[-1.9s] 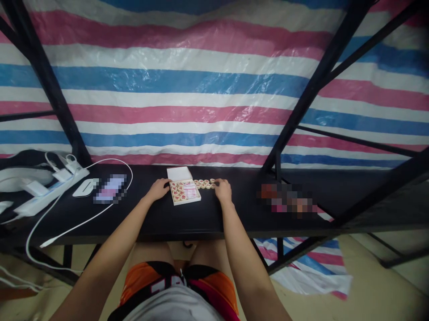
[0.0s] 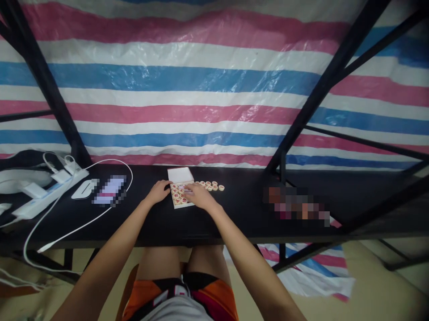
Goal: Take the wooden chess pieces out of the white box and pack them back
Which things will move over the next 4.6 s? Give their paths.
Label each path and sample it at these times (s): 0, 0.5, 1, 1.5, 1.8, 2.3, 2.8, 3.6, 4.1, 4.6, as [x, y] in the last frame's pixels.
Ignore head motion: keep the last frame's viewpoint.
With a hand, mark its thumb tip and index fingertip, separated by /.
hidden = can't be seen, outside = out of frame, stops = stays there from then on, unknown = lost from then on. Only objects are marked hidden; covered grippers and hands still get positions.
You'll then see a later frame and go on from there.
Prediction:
round wooden chess piece: hidden [190, 180] [221, 185] stops
round wooden chess piece: hidden hidden hidden hidden [180, 195] [209, 190] [203, 192] stops
right hand: [186, 192]/[185, 189] [191, 179]/[190, 176] [221, 183]/[220, 184] [195, 189]/[193, 188] [181, 196]/[181, 196] [208, 191]/[206, 189] [205, 198]/[201, 192] [180, 212]/[178, 205] [181, 212]/[179, 205] [186, 206]/[182, 202]

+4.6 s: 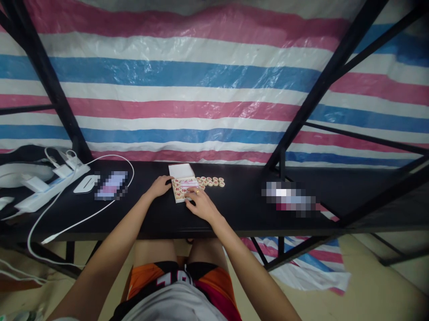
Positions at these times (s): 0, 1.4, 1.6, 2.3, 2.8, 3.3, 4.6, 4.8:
right hand: [187, 200]/[183, 197] [180, 200]/[179, 193] [181, 200]/[178, 193] [183, 198]/[181, 193] [213, 186]/[214, 183] [214, 194]/[211, 188] stops

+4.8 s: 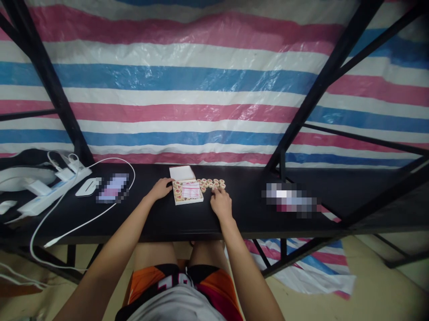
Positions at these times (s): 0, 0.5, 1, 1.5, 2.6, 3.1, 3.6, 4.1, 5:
right hand: [215, 196]/[212, 192] [214, 196]/[212, 192] [213, 196]/[212, 193] [213, 196]/[212, 193] [213, 196]/[212, 192] [213, 196]/[212, 192] [212, 196]/[213, 192] [214, 190]/[212, 194] [176, 197]/[179, 197]

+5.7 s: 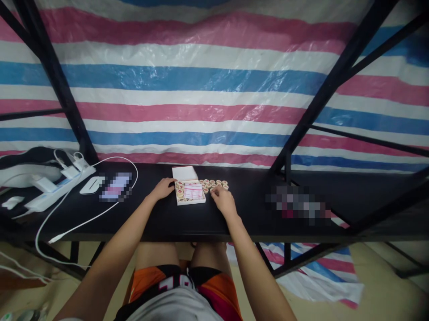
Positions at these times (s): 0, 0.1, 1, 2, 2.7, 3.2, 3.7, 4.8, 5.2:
round wooden chess piece: hidden hidden [184, 192] [208, 185] [222, 191] stops
round wooden chess piece: hidden hidden hidden hidden hidden hidden hidden [190, 183] [233, 191]
right hand: [213, 193]/[211, 193] [211, 194]/[209, 192] [185, 194]/[184, 194] [210, 187]/[208, 185] [223, 194]/[221, 191] [219, 193]/[219, 191] [221, 193]/[219, 191] [192, 183]/[190, 181] [234, 193]/[234, 193]

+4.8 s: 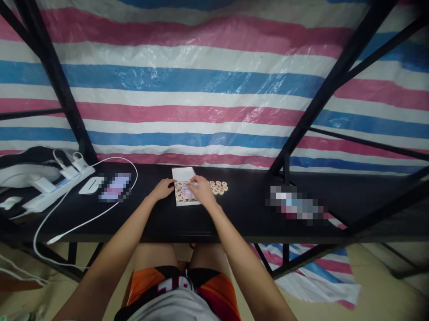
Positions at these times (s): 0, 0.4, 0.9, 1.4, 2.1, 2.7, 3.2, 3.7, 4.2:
round wooden chess piece: [190, 184] [234, 192] [228, 192] stops
round wooden chess piece: hidden hidden hidden [178, 184] [178, 184] [185, 184] [199, 190] [235, 185] [225, 178]
left hand: [174, 187]/[178, 182] [174, 186]/[177, 182] [173, 185]/[177, 180] [179, 184]/[180, 183] [180, 187]/[179, 183] [186, 188]/[186, 184] [196, 197]/[197, 188] [184, 187]/[185, 186] [189, 191]/[189, 190]
right hand: [192, 184]/[191, 182] [234, 194]/[234, 194] [228, 194]/[227, 193] [230, 193]/[228, 193] [230, 193]/[228, 193] [228, 193]/[223, 190] [203, 192]/[201, 189] [235, 185]/[237, 185] [227, 178]/[227, 177]

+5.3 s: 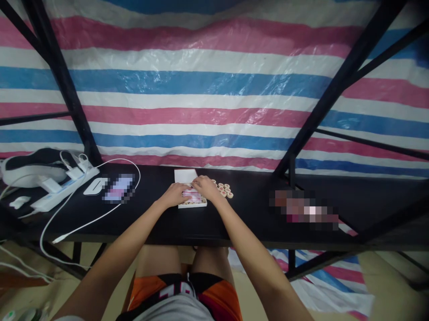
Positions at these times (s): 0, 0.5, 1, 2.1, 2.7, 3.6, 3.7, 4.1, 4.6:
folded red-and-white chess board sheet: [191, 193] [188, 186] [186, 171] [187, 176] stops
round wooden chess piece: hidden hidden hidden hidden [193, 185] [180, 204] [178, 203] [173, 203] [171, 201]
left hand: [190, 198]/[192, 190] [184, 182]/[186, 180] [182, 175]/[181, 166] [178, 183]/[180, 183] [177, 183]/[179, 182] [179, 207]/[182, 200] [179, 207]/[181, 202] [172, 203]/[173, 201] [173, 202]/[173, 200]
right hand: [193, 183]/[192, 184] [191, 187]/[187, 180] [197, 179]/[195, 171] [196, 187]/[198, 187] [193, 184]/[194, 181] [182, 209]/[179, 201] [181, 210]/[177, 203] [195, 199]/[192, 196] [189, 201]/[191, 203]

